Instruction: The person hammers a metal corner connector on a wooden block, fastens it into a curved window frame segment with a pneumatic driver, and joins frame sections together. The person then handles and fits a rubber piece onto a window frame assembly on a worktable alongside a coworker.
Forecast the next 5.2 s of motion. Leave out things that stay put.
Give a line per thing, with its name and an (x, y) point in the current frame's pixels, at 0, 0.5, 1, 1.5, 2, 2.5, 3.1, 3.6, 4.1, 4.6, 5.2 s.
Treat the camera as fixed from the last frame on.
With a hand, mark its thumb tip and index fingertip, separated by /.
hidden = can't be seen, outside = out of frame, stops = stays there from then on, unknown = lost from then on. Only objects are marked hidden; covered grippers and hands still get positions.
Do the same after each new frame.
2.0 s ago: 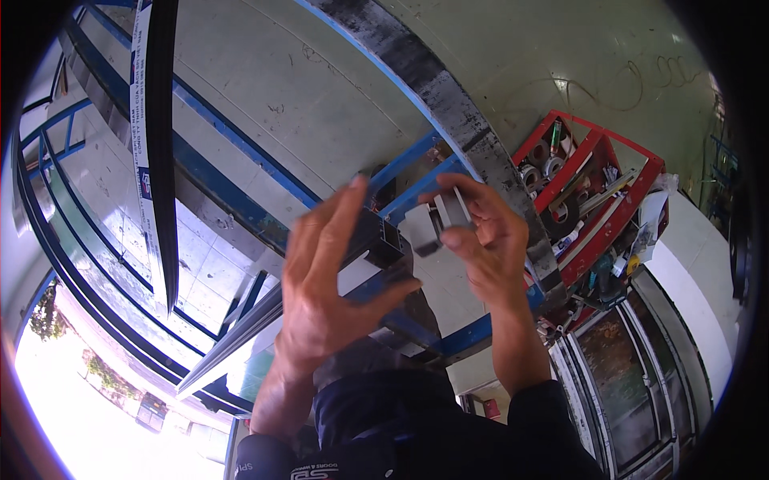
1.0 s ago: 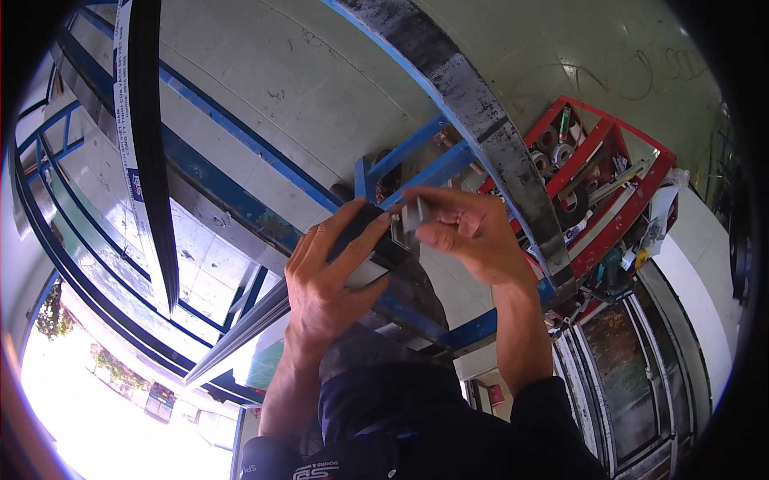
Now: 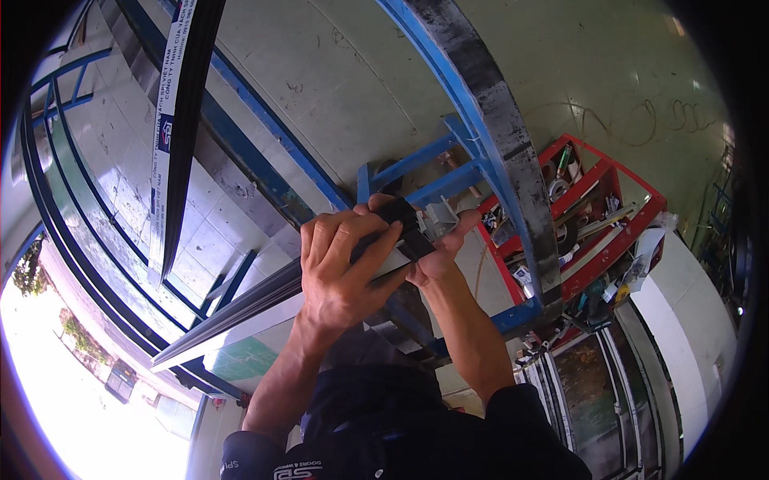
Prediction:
silver metal corner connector: (437, 217) (435, 223) (462, 209) (370, 296) (178, 295) (166, 283) (170, 292) (202, 308) (191, 342) (138, 330) (168, 316)
straight black frame segment with white film: (276, 300) (263, 315) (223, 334) (162, 359) (153, 323) (123, 326) (136, 324) (157, 318) (130, 283) (106, 207) (91, 263)
left hand: (390, 268)/(396, 229) (372, 286)/(367, 247) (208, 349)/(193, 319) (165, 362)/(154, 341) (139, 347)/(129, 329) (155, 332)/(132, 311) (156, 320)/(141, 298) (160, 329)/(146, 305) (123, 317)/(108, 296) (102, 241)/(93, 215) (106, 234)/(75, 216)
right hand: (498, 223)/(376, 203) (489, 213)/(385, 195) (487, 211)/(470, 191) (368, 310)/(377, 269) (172, 304)/(185, 280) (161, 291)/(173, 273) (166, 292)/(175, 276) (204, 307)/(204, 293) (180, 342)/(184, 329) (137, 347)/(137, 299) (160, 330)/(172, 294)

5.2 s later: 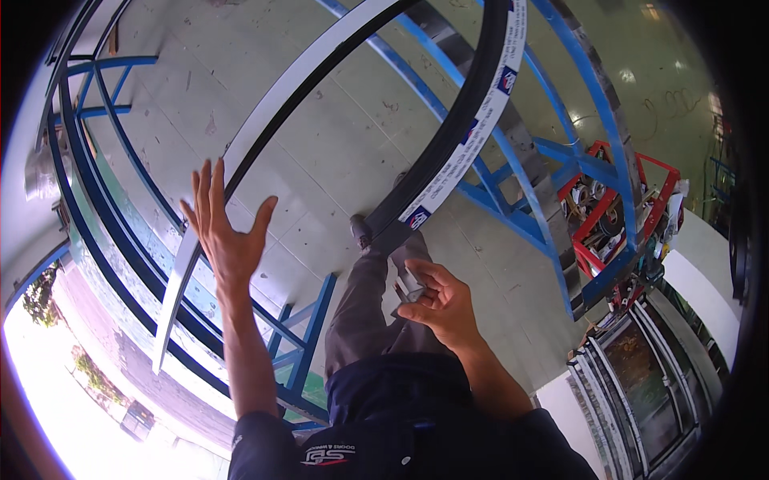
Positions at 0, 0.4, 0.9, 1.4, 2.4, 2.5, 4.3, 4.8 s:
silver metal corner connector: (410, 292) (356, 284) (366, 254) (369, 247) (326, 246) (324, 247) (350, 251) (350, 251)
curved black frame segment with logo tape: (502, 42) (502, 42) (502, 42) (473, 102) outside outside (382, 230) (382, 230)
grey pneumatic driver with long bit: hidden hidden hidden hidden hidden hidden (617, 356) (522, 349)
left hand: (270, 199)/(217, 161) (356, 307)/(344, 280) (364, 263)/(356, 248) (372, 252)/(362, 238) (336, 243)/(320, 229) (331, 245)/(315, 231) (634, 301)/(639, 294) (493, 331)/(497, 323)
right hand: (400, 312)/(408, 265) (352, 293)/(366, 269) (427, 271)/(427, 258) (402, 206)/(406, 195) (534, 326)/(523, 315) (556, 321)/(547, 311) (609, 362)/(605, 354) (510, 366)/(505, 343)

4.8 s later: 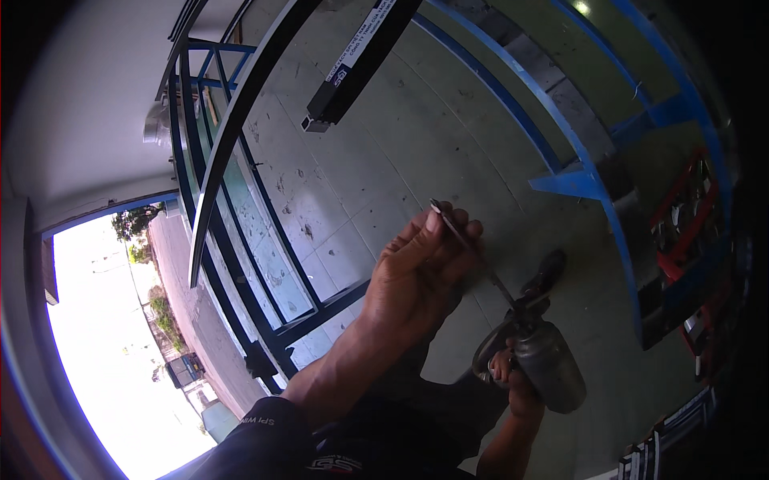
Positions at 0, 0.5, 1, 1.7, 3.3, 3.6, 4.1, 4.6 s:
silver metal corner connector: (314, 124) (314, 124) (314, 124) (303, 125) (341, 107) (348, 102) (360, 98) (359, 100)
curved black frame segment with logo tape: (382, 26) (382, 26) (382, 26) (350, 88) outside outside outside outside
grey pneumatic driver with long bit: (543, 360) (464, 288) (449, 242) (427, 218) (420, 213) (418, 211) (423, 208) (434, 191)
small metal screw: (435, 205) (333, 174) (332, 125) (331, 107) hidden (371, 77) (385, 73) (404, 58)
left hand: (431, 220)/(450, 215) (326, 176)/(339, 168) (314, 147)/(289, 133) (283, 152)/(304, 110) (326, 127)/(315, 110) (331, 123)/(317, 106) (337, 121)/(321, 102) (328, 124)/(320, 119)
right hand: (508, 381)/(518, 342) (428, 301)/(433, 296) (416, 256)/(413, 238) (414, 237)/(407, 212) (400, 230)/(411, 208) (406, 225)/(413, 213) (409, 220)/(419, 211) (423, 211)/(437, 193)

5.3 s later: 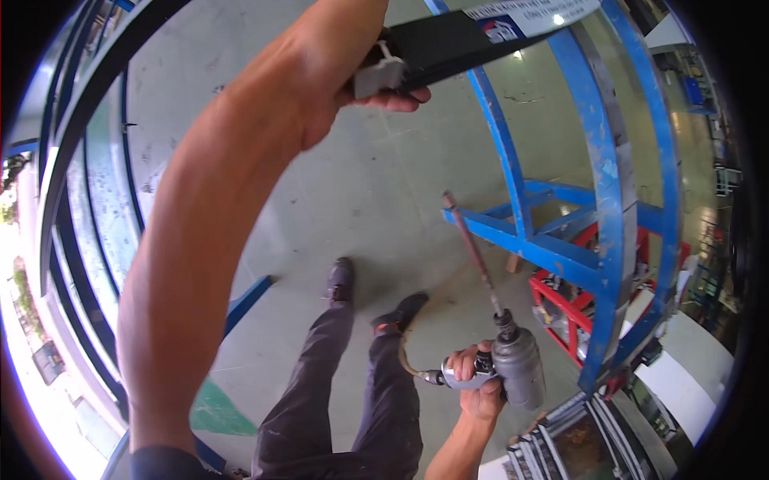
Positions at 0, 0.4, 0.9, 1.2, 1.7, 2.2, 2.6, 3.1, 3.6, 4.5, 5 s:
silver metal corner connector: (380, 74) (331, 54) (364, 76) (351, 106) (333, 154) (319, 195) (381, 190) (382, 195) (391, 249) (339, 221) (362, 256)
straight black frame segment with white film: (90, 90) (90, 90) (90, 90) (90, 90) (90, 90) (171, 43) (165, 202) (193, 279) (191, 284) (170, 260) (153, 250)
curved black frame segment with logo tape: (541, 14) (374, 9) (482, 15) outside outside outside outside outside outside (567, 18) (586, 9)
grey pneumatic driver with long bit: (514, 364) (493, 386) (511, 400) (583, 443) hidden hidden hidden hidden hidden hidden hidden
left hand: outside/(419, 38) outside/(413, 36) (453, 1)/(414, 55) (339, 4)/(324, 67) (327, 10)/(322, 88) (133, 66)/(145, 66) (92, 222)/(104, 217) (86, 271)/(98, 260) (84, 260)/(98, 252) (79, 243)/(104, 245) (121, 218)/(146, 216)
right hand: (489, 392)/(475, 341) (471, 403)/(466, 369) (489, 418)/(485, 388) (576, 439)/(568, 423) (621, 346)/(624, 348) (665, 271)/(654, 267) (408, 39)/(399, 78) (396, 20)/(385, 69) (389, 32)/(377, 75) (509, 20)/(443, 30) (509, 36)/(454, 20)

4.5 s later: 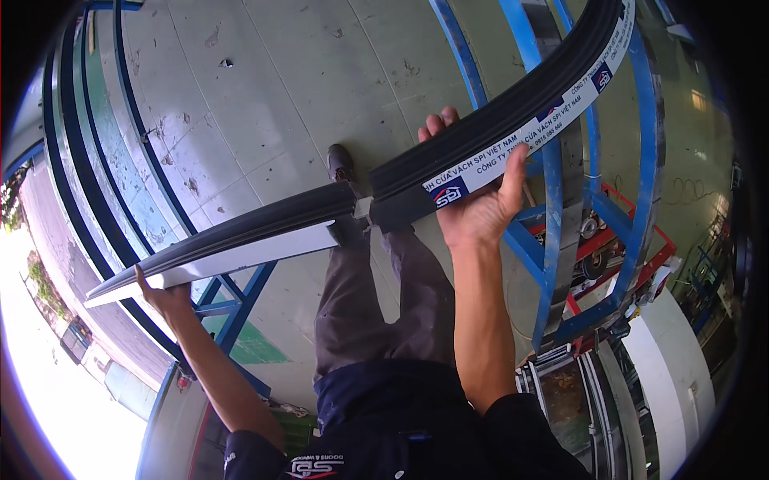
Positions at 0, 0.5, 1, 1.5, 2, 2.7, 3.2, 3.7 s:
silver metal corner connector: (363, 209) (383, 248) (360, 296) (394, 258) (404, 226) hidden hidden hidden
straight black frame segment with white film: (222, 250) (223, 259) (228, 275) (223, 264) (214, 267) (216, 262) (225, 259) (260, 272)
curved black frame segment with logo tape: (601, 42) (625, 41) (610, 128) (619, 101) (634, 35) (631, 5) outside hidden
left hand: (141, 264)/(160, 252) (198, 256)/(210, 238) (192, 267)/(202, 256) (195, 259)/(206, 249) (208, 261)/(216, 246) (206, 258)/(218, 241) (160, 272)/(179, 258) (124, 290)/(125, 286)
right hand: (518, 148)/(463, 115) (509, 174)/(474, 114) (497, 214)/(462, 130) (520, 176)/(465, 134) (530, 161)/(481, 121) (534, 148)/(477, 113) (562, 136)/(488, 101) (658, 37)/(650, 45)

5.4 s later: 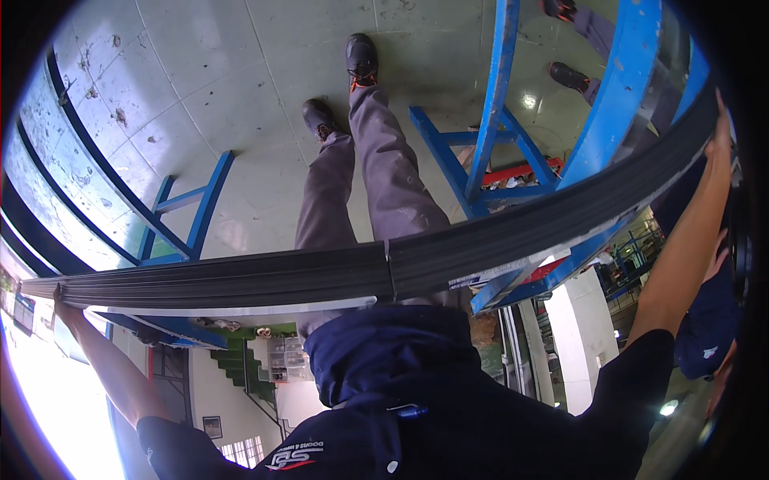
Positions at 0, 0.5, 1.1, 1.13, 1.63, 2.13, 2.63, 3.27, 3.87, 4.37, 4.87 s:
straight black frame segment with white film: (204, 288) (194, 251) (183, 243) (201, 232) (185, 252) (184, 234) (226, 406) (192, 379) (192, 386) (174, 345) (349, 407)
curved black frame segment with logo tape: (685, 138) (682, 96) (675, 85) (686, 99) (701, 168) (707, 207) hidden hidden hidden hidden hidden
small black rubber piece: hidden hidden hidden hidden (653, 228) (653, 228) (653, 228) (653, 228) (653, 228) (638, 292) (590, 414)
left hand: (55, 292)/(62, 287) (56, 283)/(63, 273) (75, 287)/(84, 276) (91, 275)/(101, 267) (126, 285)/(129, 269) (117, 273)/(125, 257) (348, 271)/(319, 229) (399, 233)/(384, 225) (399, 229)/(383, 221) (403, 229)/(381, 213) (530, 348)/(524, 317)

